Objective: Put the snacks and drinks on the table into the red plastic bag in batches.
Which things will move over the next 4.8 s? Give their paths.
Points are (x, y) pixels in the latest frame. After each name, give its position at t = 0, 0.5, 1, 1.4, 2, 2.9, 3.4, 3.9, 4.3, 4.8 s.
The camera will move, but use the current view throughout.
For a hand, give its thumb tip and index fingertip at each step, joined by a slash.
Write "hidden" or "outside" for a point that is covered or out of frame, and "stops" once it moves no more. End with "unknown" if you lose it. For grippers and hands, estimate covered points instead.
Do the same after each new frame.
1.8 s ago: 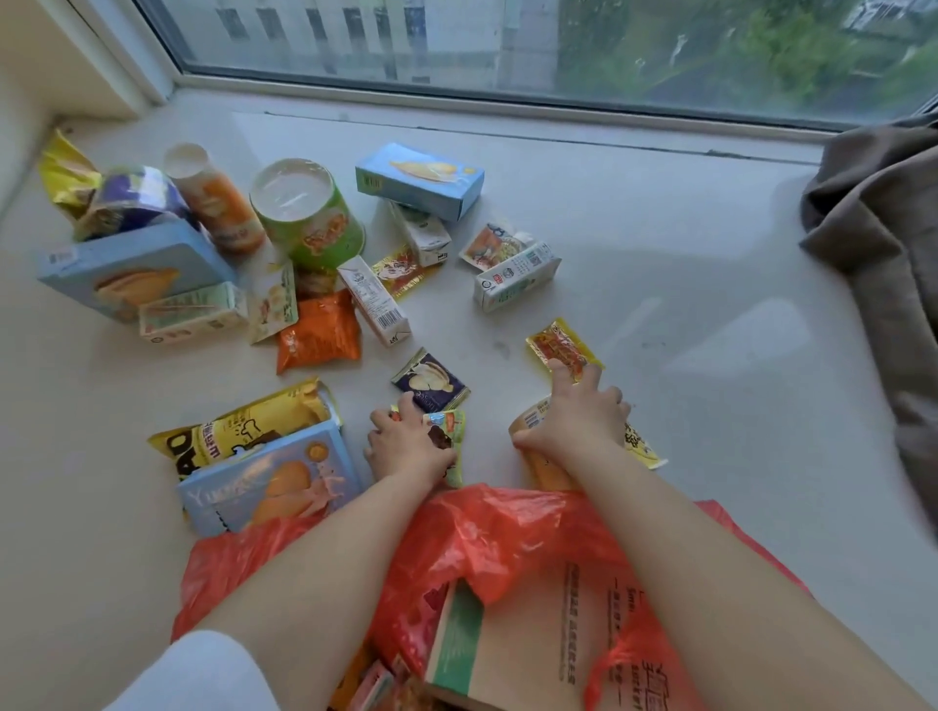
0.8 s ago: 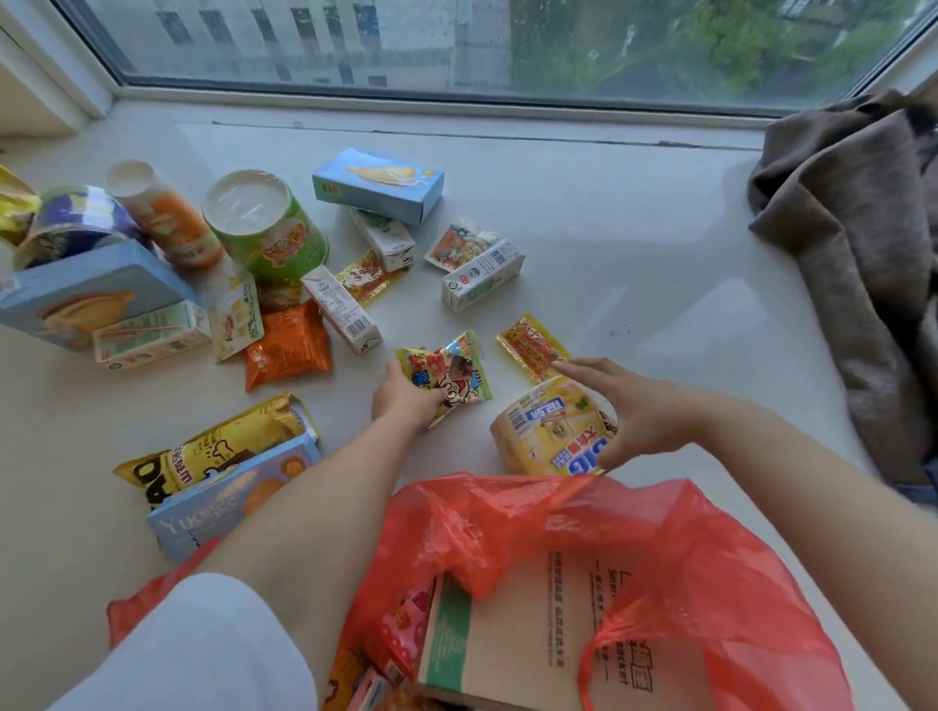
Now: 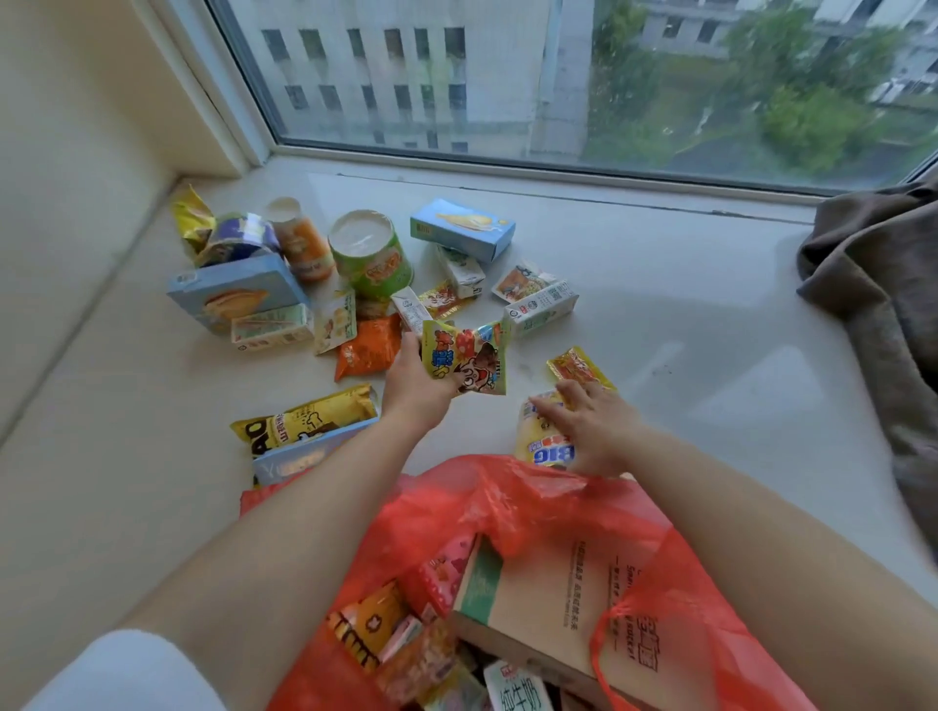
red plastic bag: (520, 579) (520, 579) (520, 579) (520, 579) (478, 571) (489, 603) (489, 594) (492, 589) (498, 592) (504, 615)
colorful cartoon snack packet: (466, 356) (440, 458) (409, 685) outside (496, 689) stops
yellow instant noodle bowl: (554, 437) (598, 426) outside outside outside outside outside stops
left hand: (460, 370)/(434, 348) (434, 478)/(396, 441) (396, 705)/(399, 635) outside/(482, 667) outside outside outside outside outside outside
right hand: (545, 462)/(530, 387) (603, 471)/(640, 348) outside/(640, 652) outside outside outside outside/(763, 675) outside outside outside/(708, 697)

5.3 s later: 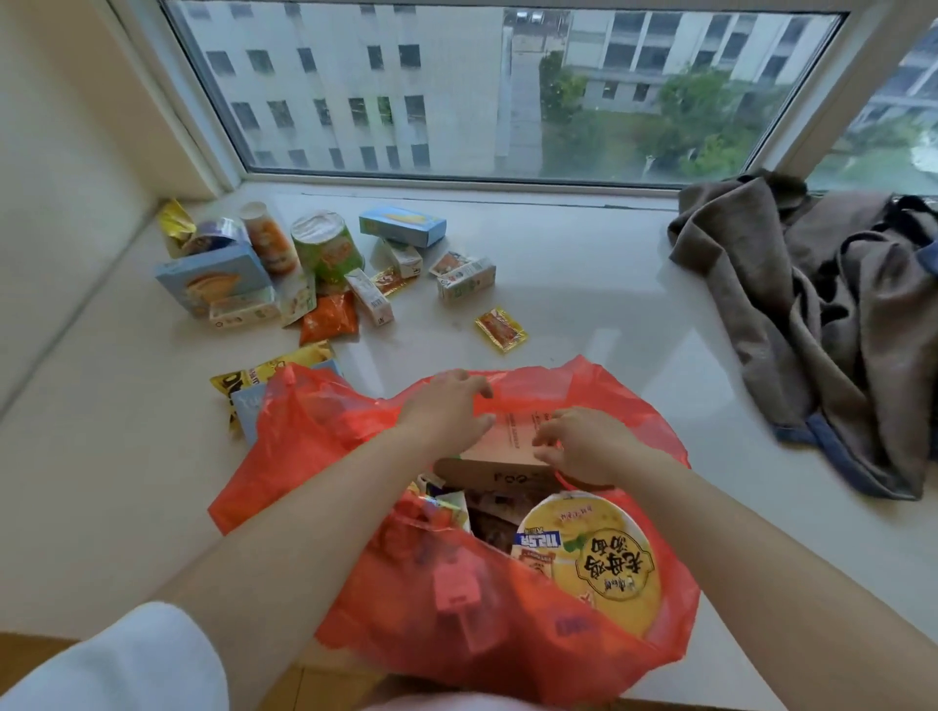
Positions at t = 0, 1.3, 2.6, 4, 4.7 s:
red plastic bag: (469, 528) (487, 496) stops
white milk carton: (368, 296) (363, 280) (422, 280) (422, 282) (456, 390)
white milk carton: (466, 279) (466, 279) (457, 269) (465, 285) (524, 411)
yellow and red snack sachet: (501, 328) (497, 337) (471, 298) (467, 328) (519, 434)
yellow snack sachet: (391, 280) (391, 280) (407, 272) (407, 263) (469, 353)
left hand: (497, 409)/(493, 391) (382, 308)/(355, 270) (430, 273)/(414, 277) (435, 272)/(426, 271) (469, 415)/(465, 387)
right hand: (532, 447)/(532, 441) (489, 328)/(504, 319) (454, 294)/(461, 245) (456, 306)/(480, 289) (498, 441)/(535, 410)

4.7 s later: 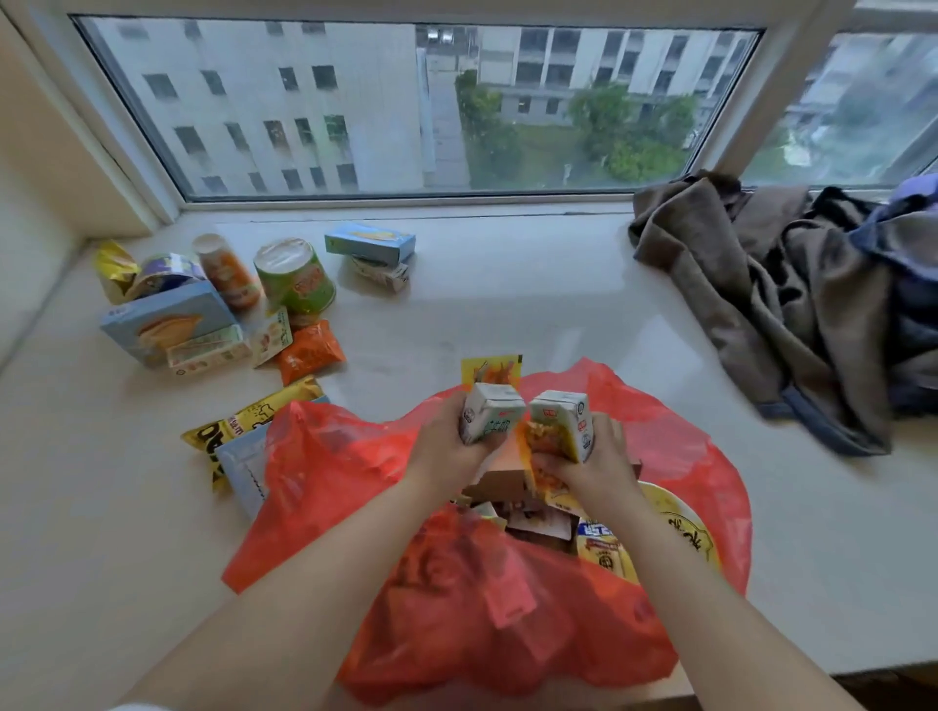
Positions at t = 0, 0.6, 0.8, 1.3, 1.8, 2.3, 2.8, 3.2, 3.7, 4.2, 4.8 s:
white milk carton: (491, 412) (435, 566) (434, 556) (437, 540) (404, 565) stops
white milk carton: (561, 424) (505, 499) (499, 504) (506, 505) (513, 497) (520, 489) stops
yellow and red snack sachet: (548, 447) (496, 533) (497, 532) (507, 525) hidden hidden hidden hidden hidden hidden hidden
white and green milk carton: (208, 350) (208, 350) (208, 350) (208, 350) (208, 350) (208, 350) (208, 350) (218, 341) (234, 357) (228, 389) (279, 340)
cream and green snack pouch: (270, 337) (270, 337) (270, 337) (270, 337) (270, 337) (270, 337) (270, 337) (270, 334) (276, 339) (297, 358) (340, 355)
orange snack packet: (309, 352) (309, 352) (309, 352) (309, 352) (309, 352) (309, 352) (309, 352) (301, 358) (306, 367) (307, 378) (351, 366)
left hand: (502, 436)/(495, 407) (438, 590)/(435, 537) (430, 570)/(417, 489) (434, 538)/(414, 483) (265, 432)/(227, 382) (74, 406)/(67, 363) (122, 352)/(123, 322) (201, 361)/(207, 339) (219, 365)/(215, 347) (219, 401)/(210, 382) (284, 347)/(273, 326)
right hand: (534, 458)/(564, 421) (494, 538)/(518, 476) (499, 535)/(512, 477) (504, 534)/(510, 466) (344, 405)/(349, 365) (179, 383)/(206, 349) (207, 349)/(234, 328) (270, 335)/(298, 327) (263, 331)/(296, 328) (288, 360)/(330, 348) (324, 356)/(366, 364)

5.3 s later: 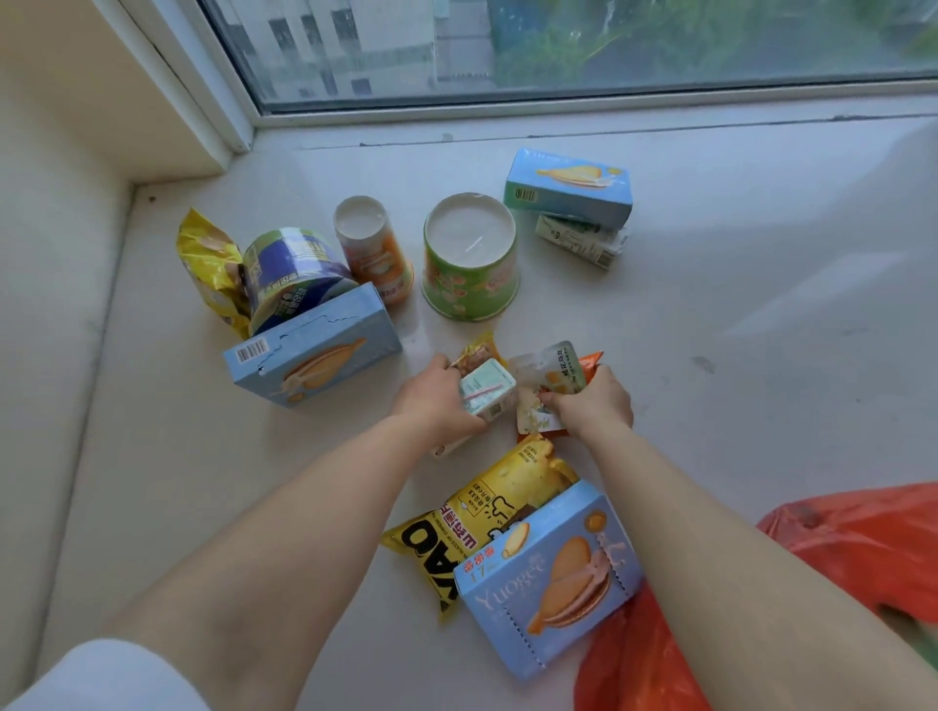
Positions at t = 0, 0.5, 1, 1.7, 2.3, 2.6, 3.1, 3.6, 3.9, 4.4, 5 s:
white and green milk carton: (481, 396) (504, 425) outside outside outside outside outside outside outside hidden hidden
cream and green snack pouch: (547, 386) (604, 430) outside outside outside outside stops
orange snack packet: (577, 378) (674, 437) outside outside outside outside outside stops
yellow-edged brown snack sachet: (478, 353) outside hidden hidden hidden hidden hidden hidden hidden hidden hidden
left hand: (488, 415)/(461, 379) (517, 472)/(472, 407) outside/(855, 659) outside outside/(836, 642) outside/(819, 661) outside (474, 676)/(428, 481) (243, 589)/(155, 410) (154, 448)/(97, 314) (234, 366)/(205, 289)
right hand: (541, 390)/(578, 382) (585, 430)/(643, 405) outside outside outside outside outside outside/(632, 552) (343, 659)/(396, 474) (278, 473)/(320, 349) (315, 365)/(345, 291)

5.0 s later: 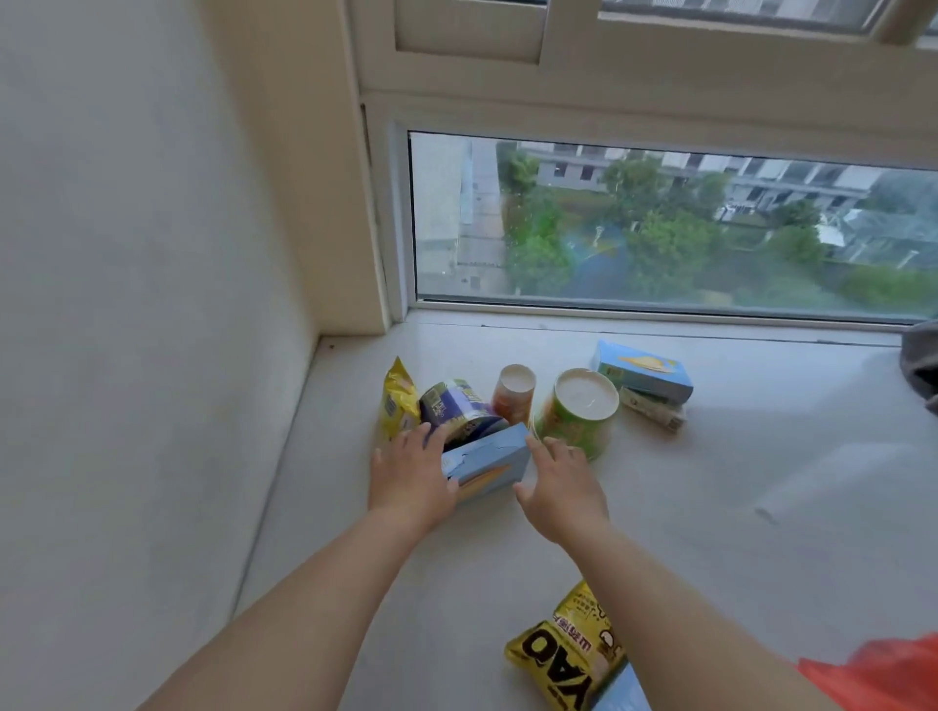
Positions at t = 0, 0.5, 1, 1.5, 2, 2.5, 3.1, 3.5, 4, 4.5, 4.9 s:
purple instant noodle bowl: (460, 410) (460, 410) (467, 408) (456, 455) (529, 468) (787, 613) outside outside outside outside outside
light blue biscuit box: (485, 462) (475, 466) (466, 471) (476, 516) (603, 589) outside outside outside outside outside outside
left hand: (458, 469)/(441, 414) (457, 440)/(434, 405) (483, 427)/(456, 375) (468, 465)/(429, 401) (537, 500)/(484, 401) (843, 686)/(725, 509) outside outside outside outside outside
right hand: (514, 474)/(532, 425) (498, 461)/(503, 403) (508, 459)/(508, 407) (528, 498)/(516, 479) (687, 604)/(666, 561) outside outside outside outside outside outside

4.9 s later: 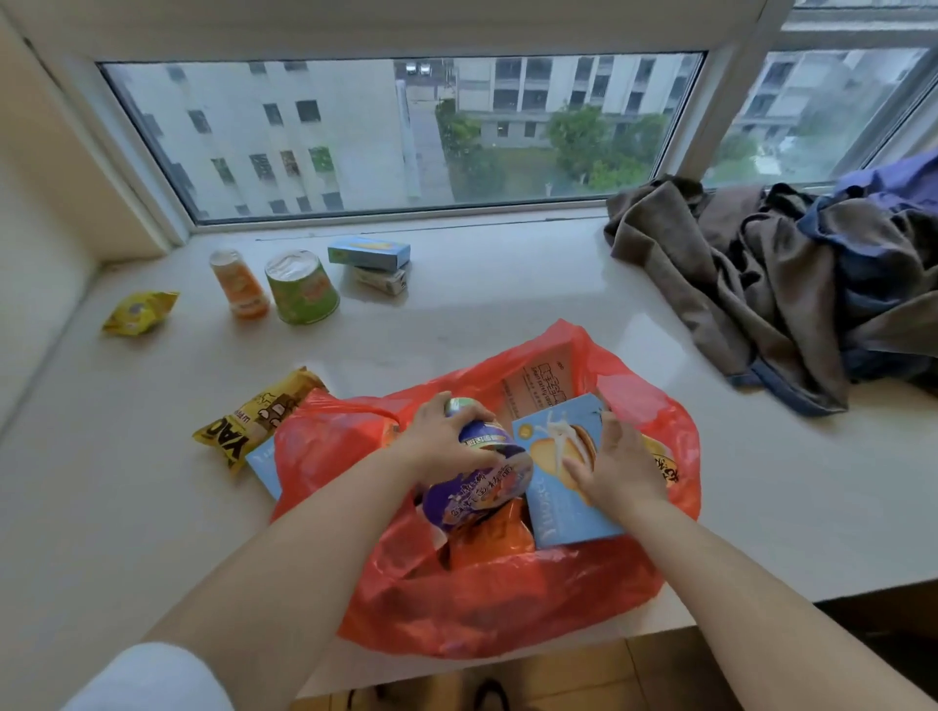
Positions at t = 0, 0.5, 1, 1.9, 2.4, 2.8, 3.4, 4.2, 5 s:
red plastic bag: (498, 498) (498, 498) (512, 501) (519, 517) (507, 485) (500, 483) (522, 445) (531, 414) (536, 415)
purple instant noodle bowl: (475, 469) (467, 457) (458, 458) (448, 463) (448, 424) (454, 416) stops
left hand: (502, 458)/(496, 417) (440, 410)/(413, 383) (316, 419)/(323, 389) (389, 402)/(378, 407) (381, 326)/(386, 342) (402, 321)/(417, 336) (404, 288)/(422, 293) (466, 277)/(476, 238) (444, 502)/(418, 494)
right hand: (566, 449)/(604, 411) (456, 469)/(461, 383) (422, 487)/(436, 401) (450, 477)/(427, 410) (443, 431)/(445, 373) (564, 346)/(596, 324) (636, 263)/(621, 266) (659, 239)/(662, 246) (496, 475)/(487, 482)

